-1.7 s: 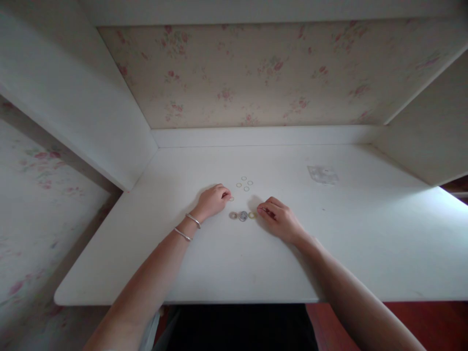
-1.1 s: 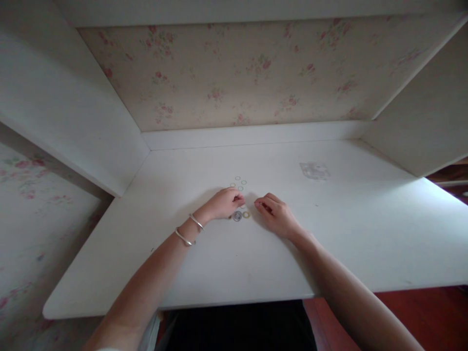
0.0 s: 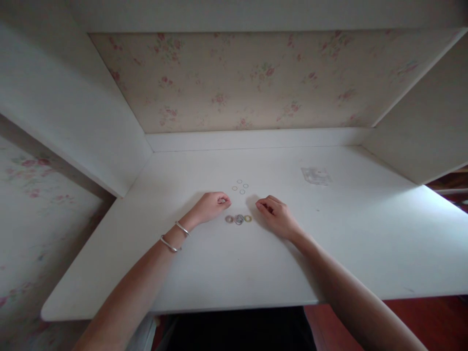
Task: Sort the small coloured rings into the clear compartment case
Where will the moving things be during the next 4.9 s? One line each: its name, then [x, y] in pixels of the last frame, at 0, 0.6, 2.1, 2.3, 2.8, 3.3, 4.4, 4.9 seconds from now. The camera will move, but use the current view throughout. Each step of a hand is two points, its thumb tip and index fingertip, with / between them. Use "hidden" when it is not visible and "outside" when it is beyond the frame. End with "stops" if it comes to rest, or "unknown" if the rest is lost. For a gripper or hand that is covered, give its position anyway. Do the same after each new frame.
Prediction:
small yellow ring: [235, 188] [233, 187] [246, 218] [247, 218] hidden hidden hidden hidden
small green ring: [242, 192] [242, 192] [242, 192] [242, 192] [242, 193] [247, 199] [254, 217] [254, 217]
right hand: [259, 204]/[256, 207] [235, 186]/[236, 189] [252, 220]/[248, 222] [255, 211]/[250, 213] [244, 194]/[242, 195] [248, 197]/[248, 201] [257, 201]/[254, 202] [248, 191]/[247, 194]

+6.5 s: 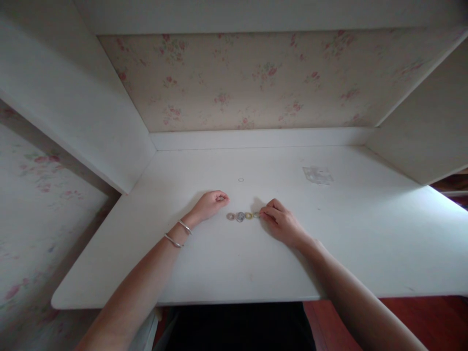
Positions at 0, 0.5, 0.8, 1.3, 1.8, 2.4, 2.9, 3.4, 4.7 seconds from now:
clear compartment case: [317, 175] [317, 175] [317, 175] [317, 175] [317, 175] [317, 175] [317, 174] [258, 180] [244, 192]
clear case lid: [318, 174] [318, 174] [318, 174] [318, 174] [318, 174] [318, 174] [318, 172] [259, 177] [250, 183]
small green ring: [241, 179] [241, 179] [243, 182] [256, 204] [258, 214] [257, 215] hidden hidden hidden
left hand: [229, 200]/[230, 200] [243, 186]/[242, 183] [244, 182]/[242, 182] [257, 203]/[255, 206] [259, 215]/[259, 217] [236, 199]/[236, 200] [234, 202]/[236, 203] [241, 201]/[237, 188] [250, 205]/[241, 187]
right hand: [264, 214]/[259, 215] [270, 209]/[264, 211] [272, 206]/[267, 207] [273, 207]/[267, 208] [273, 206]/[267, 208] [286, 196]/[282, 195] [310, 175]/[329, 169] [258, 183]/[269, 172] [259, 180]/[256, 188]

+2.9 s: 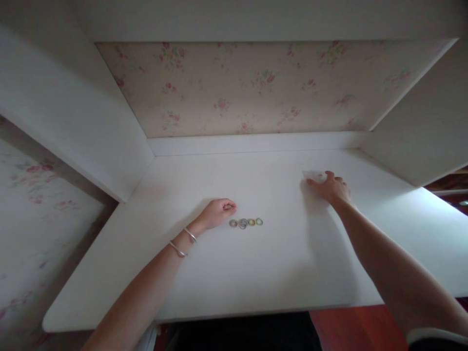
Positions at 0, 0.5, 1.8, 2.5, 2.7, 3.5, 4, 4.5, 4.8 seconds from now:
clear compartment case: [317, 178] [259, 185] [245, 198] [241, 193] [242, 194] [241, 196] [241, 200] stops
clear case lid: [317, 176] [259, 182] [251, 189] [276, 189] [274, 192] stops
left hand: [236, 209]/[237, 210] [243, 207]/[239, 194] [252, 211]/[242, 193] [243, 204]/[235, 185] [241, 206]/[236, 188] [240, 210]/[238, 192] [240, 210]/[236, 189] [240, 214]/[237, 193] [239, 214]/[232, 191]
right hand: [309, 180]/[327, 173] [259, 188]/[270, 177] [261, 186]/[258, 194] [285, 186]/[285, 192] [284, 188]/[284, 193] [245, 214]/[241, 216] [237, 227]/[236, 229] [239, 225]/[235, 226] [241, 221]/[235, 220]

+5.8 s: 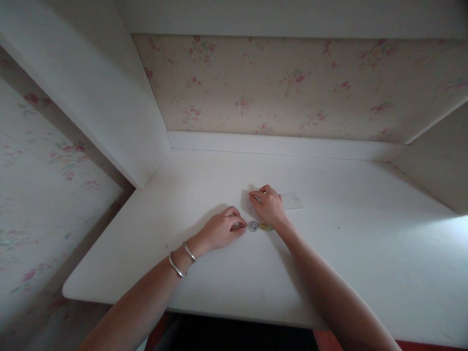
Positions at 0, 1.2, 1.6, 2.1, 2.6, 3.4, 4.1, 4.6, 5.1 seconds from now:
small pink ring: [246, 225] [241, 212] [245, 198] [250, 197] hidden hidden hidden hidden hidden
small pink ring: hidden hidden hidden hidden hidden [243, 224] [250, 196] [249, 199] hidden
left hand: [245, 229]/[247, 228] [240, 214]/[242, 214] [244, 200]/[246, 199] [250, 195]/[252, 195] [237, 205]/[240, 205] [239, 211]/[242, 212] [244, 227]/[245, 228] [244, 223]/[245, 223] [243, 218]/[243, 219]
right hand: [252, 195]/[249, 195] [278, 195]/[273, 195] [279, 192]/[273, 194] [273, 195]/[267, 198] [249, 222]/[246, 219] [249, 222]/[246, 225] [253, 196]/[249, 196] [266, 196]/[261, 198] [256, 207]/[253, 209]

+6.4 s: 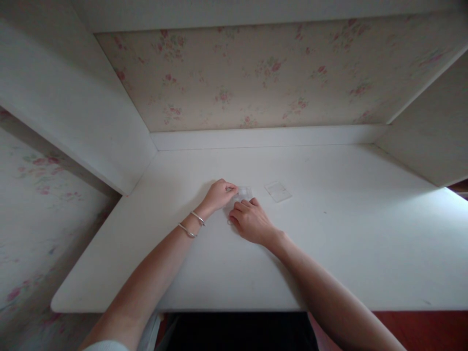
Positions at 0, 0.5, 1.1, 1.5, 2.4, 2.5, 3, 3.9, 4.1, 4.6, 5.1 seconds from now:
small pink ring: hidden hidden [231, 220] [229, 220] [235, 192] [235, 194] hidden hidden hidden hidden hidden
small pink ring: hidden hidden hidden [227, 224] [228, 224] [229, 223] [237, 193] [235, 194] hidden hidden hidden
left hand: [237, 189]/[237, 190] [224, 209]/[226, 211] [227, 226]/[228, 229] [227, 224]/[226, 229] [226, 224]/[227, 227] [227, 223]/[227, 225] [236, 192]/[235, 194] [236, 215]/[236, 216] [236, 220]/[238, 217] [237, 225]/[240, 216] [235, 220]/[239, 216]
right hand: [232, 218]/[234, 220] [233, 218]/[235, 220] [235, 217]/[234, 218] [232, 218]/[233, 222] [238, 191]/[237, 193] [242, 191]/[241, 194] [253, 209]/[250, 212] [248, 218]/[243, 219] [249, 218]/[244, 220] [247, 227]/[243, 227] [245, 222]/[242, 224]

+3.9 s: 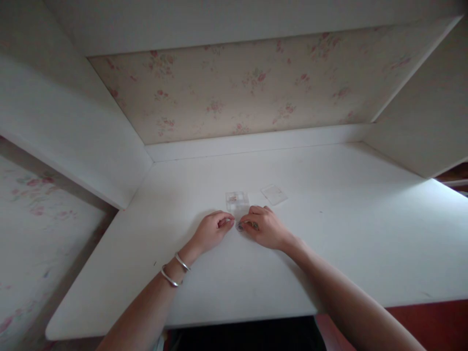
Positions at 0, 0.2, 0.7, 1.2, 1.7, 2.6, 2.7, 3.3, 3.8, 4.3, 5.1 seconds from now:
small blue ring: hidden hidden [239, 227] [239, 226] [249, 198] [241, 200] hidden hidden hidden hidden hidden
small blue ring: hidden hidden hidden hidden [240, 225] [237, 221] [235, 218] [241, 196] [242, 198] hidden hidden
small blue ring: hidden hidden hidden hidden hidden hidden hidden [238, 224] [238, 224] [243, 197] [241, 200]
left hand: [234, 221]/[235, 222] [235, 226]/[236, 223] [236, 231]/[239, 222] [234, 226]/[238, 222] [238, 229]/[241, 227] [235, 222]/[237, 224] [233, 219]/[235, 220] [240, 194]/[241, 196] [233, 196]/[236, 198] [239, 226]/[241, 230] [238, 227]/[238, 228]
right hand: [246, 224]/[242, 225] [248, 223]/[243, 226] [247, 232]/[242, 233] [244, 228]/[241, 230] [252, 200]/[249, 199] [254, 200]/[251, 201] [251, 206]/[248, 208] [243, 227]/[241, 229] [243, 224]/[240, 228] [246, 196]/[244, 196] [252, 200]/[248, 202]

